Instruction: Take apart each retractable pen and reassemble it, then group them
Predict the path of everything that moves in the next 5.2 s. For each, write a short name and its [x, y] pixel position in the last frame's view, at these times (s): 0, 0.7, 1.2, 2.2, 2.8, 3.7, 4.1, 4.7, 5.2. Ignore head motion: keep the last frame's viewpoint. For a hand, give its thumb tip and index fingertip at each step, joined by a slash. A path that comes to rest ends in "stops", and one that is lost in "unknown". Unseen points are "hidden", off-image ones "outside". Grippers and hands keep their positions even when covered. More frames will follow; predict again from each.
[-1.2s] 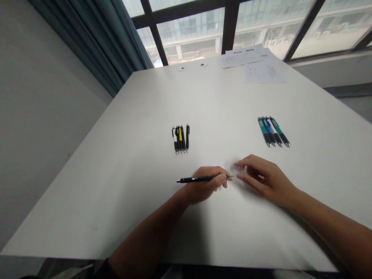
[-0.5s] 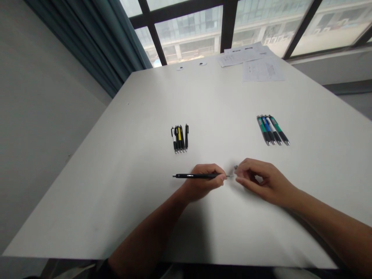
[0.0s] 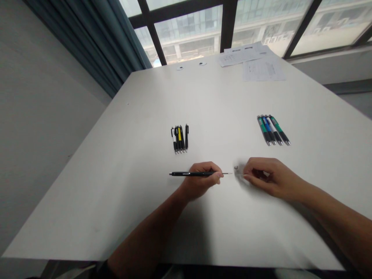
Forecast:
black retractable pen barrel: [194, 174] [196, 174] [202, 180] [196, 173] [221, 175] [233, 160] [234, 163] [237, 174] [219, 180]
thin ink refill: [226, 173] [227, 173] [233, 176] [235, 167] stops
small pen spring: [242, 175] [238, 167] hidden hidden hidden hidden hidden hidden hidden
left hand: [221, 176]/[220, 180] [224, 175]/[223, 180] [229, 180]/[229, 183] [222, 166]/[226, 165] [235, 188]/[229, 156] [210, 159]/[210, 166] [210, 160]/[208, 172] [213, 162]/[216, 184] [224, 177]/[229, 176]
right hand: [245, 176]/[249, 181] [243, 169]/[243, 171] [241, 178]/[237, 176] [243, 170]/[249, 173] [245, 170]/[246, 176] [254, 156]/[263, 173] [253, 156]/[263, 175] [254, 157]/[261, 175] [245, 171]/[249, 168]

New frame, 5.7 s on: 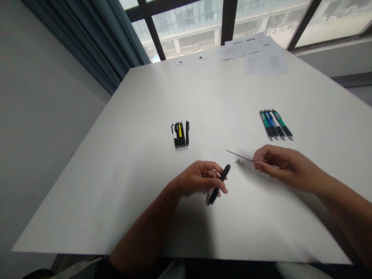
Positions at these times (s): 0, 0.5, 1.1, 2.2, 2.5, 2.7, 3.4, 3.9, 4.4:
black retractable pen barrel: [220, 184] [218, 188] [221, 189] [224, 190] [226, 189] [225, 188] [226, 185] [225, 181] [223, 181]
thin ink refill: [240, 156] [255, 167] [254, 166] [244, 177] hidden hidden hidden [242, 167] [241, 165]
small pen spring: hidden hidden hidden [239, 163] [239, 163] [239, 163] [239, 163] [240, 163] [247, 160]
left hand: [225, 185]/[224, 181] [224, 186]/[228, 189] [226, 190]/[232, 195] [235, 193]/[233, 190] [236, 194]/[232, 190] [235, 191]/[231, 188] [233, 190]/[230, 186] [234, 185]/[229, 181] [231, 180]/[226, 179]
right hand: [255, 165]/[255, 166] [274, 153]/[271, 154] [269, 149]/[267, 152] [243, 174]/[251, 182] [243, 173]/[251, 182] [242, 172]/[251, 181] [241, 173]/[256, 180] [244, 167]/[247, 166] [253, 162]/[253, 164]

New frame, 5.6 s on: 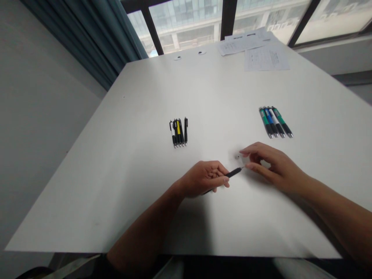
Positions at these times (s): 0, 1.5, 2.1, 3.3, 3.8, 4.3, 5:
black retractable pen barrel: [223, 180] [223, 181] [224, 181] [224, 181] [239, 188] [247, 204] [230, 150]
silver cone pen tip: [237, 157] [244, 169] [245, 172] hidden [257, 218] [255, 240] hidden
left hand: [232, 182]/[228, 180] [231, 183]/[227, 182] [231, 184]/[228, 184] [232, 184]/[230, 182] [233, 174]/[229, 171] [244, 181]/[242, 187] [215, 145]/[214, 148]
right hand: [245, 165]/[240, 157] [244, 171]/[241, 172] [242, 174]/[245, 177] [241, 171]/[248, 179] [243, 173]/[230, 189] [235, 166]/[244, 195] [236, 166]/[242, 174]

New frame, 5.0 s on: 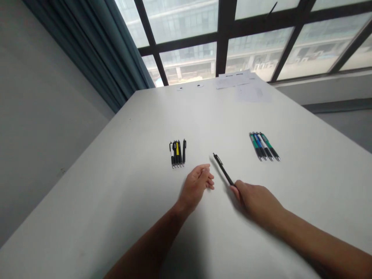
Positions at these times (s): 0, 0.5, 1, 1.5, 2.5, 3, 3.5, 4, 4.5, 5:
black retractable pen barrel: [225, 172] [249, 148] stops
black retractable pen barrel: [180, 153] [180, 153] [180, 153] [180, 151] [225, 175] [225, 170] [225, 172] [225, 174] stops
silver cone pen tip: hidden hidden hidden hidden [203, 180] [201, 172] [202, 172] [202, 174] hidden hidden
left hand: [211, 167]/[210, 169] [218, 177]/[216, 180] [207, 174]/[205, 180] [186, 164]/[185, 162] [205, 181]/[204, 181] [199, 173]/[202, 172] [200, 172]/[202, 174] [199, 171]/[201, 180] [199, 170]/[199, 185] [198, 170]/[196, 191]
right hand: [232, 188]/[238, 196] [250, 159]/[255, 167] [252, 156]/[256, 164] [253, 160]/[256, 169] [250, 174]/[244, 169] [251, 173]/[247, 169] [251, 174]/[249, 175] [251, 174]/[251, 184] [249, 173]/[254, 187] [248, 174]/[257, 191]

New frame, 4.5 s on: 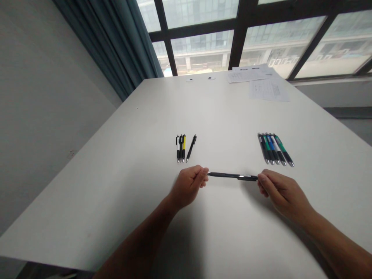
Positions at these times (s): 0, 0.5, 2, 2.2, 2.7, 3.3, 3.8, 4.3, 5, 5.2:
black retractable pen barrel: [233, 176] [233, 177] [214, 212] [213, 210] [212, 195] [213, 191] [213, 190] [209, 184] stops
left hand: [207, 168]/[205, 182] [206, 167]/[201, 188] [238, 212]/[227, 210] [234, 207]/[218, 212] [229, 188]/[222, 207] [229, 185]/[224, 206] [232, 184]/[230, 205] [226, 177]/[233, 194] [227, 181]/[234, 190] [229, 186]/[235, 189]
right hand: [260, 176]/[263, 191] [259, 177]/[267, 196] [235, 198]/[249, 223] [237, 193]/[251, 218] [238, 191]/[238, 203] [238, 189]/[237, 198] [241, 192]/[237, 188] [246, 191]/[244, 189] [246, 193]/[245, 192] [245, 194]/[242, 194]

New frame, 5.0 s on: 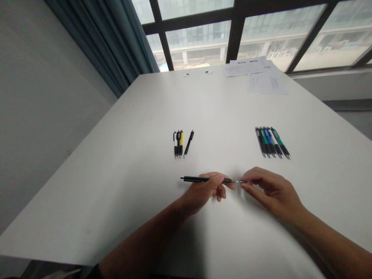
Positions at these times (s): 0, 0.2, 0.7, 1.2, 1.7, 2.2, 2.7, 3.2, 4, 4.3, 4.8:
black retractable pen barrel: [207, 180] [206, 181] [206, 179] [207, 180] [202, 176] [208, 183] [199, 175] [203, 178] [209, 182] [214, 187] [230, 183]
thin ink refill: [235, 181] [234, 184] [234, 183] [234, 184] [230, 181] [236, 189] [237, 179] [240, 185] [241, 175] stops
silver cone pen tip: [241, 181] [240, 183] [246, 174] stops
small pen spring: hidden hidden hidden [238, 185] [245, 177] [244, 177] [244, 177] [244, 177] hidden hidden hidden
left hand: [224, 175]/[231, 184] [227, 180]/[233, 183] [227, 179]/[231, 182] [228, 179]/[233, 183] [220, 175]/[226, 179] [230, 185]/[235, 189] [218, 173]/[223, 177] [224, 177]/[228, 182] [231, 182]/[221, 183] [234, 190]/[221, 188] [226, 187]/[218, 181]
right hand: [243, 186]/[242, 185] [242, 187]/[239, 187] [248, 176]/[243, 175] [242, 186]/[241, 191] [250, 179]/[250, 182] [239, 194]/[238, 196] [253, 184]/[256, 186] [251, 188]/[254, 193] [249, 187]/[253, 186] [242, 199]/[241, 199] [252, 191]/[259, 196]

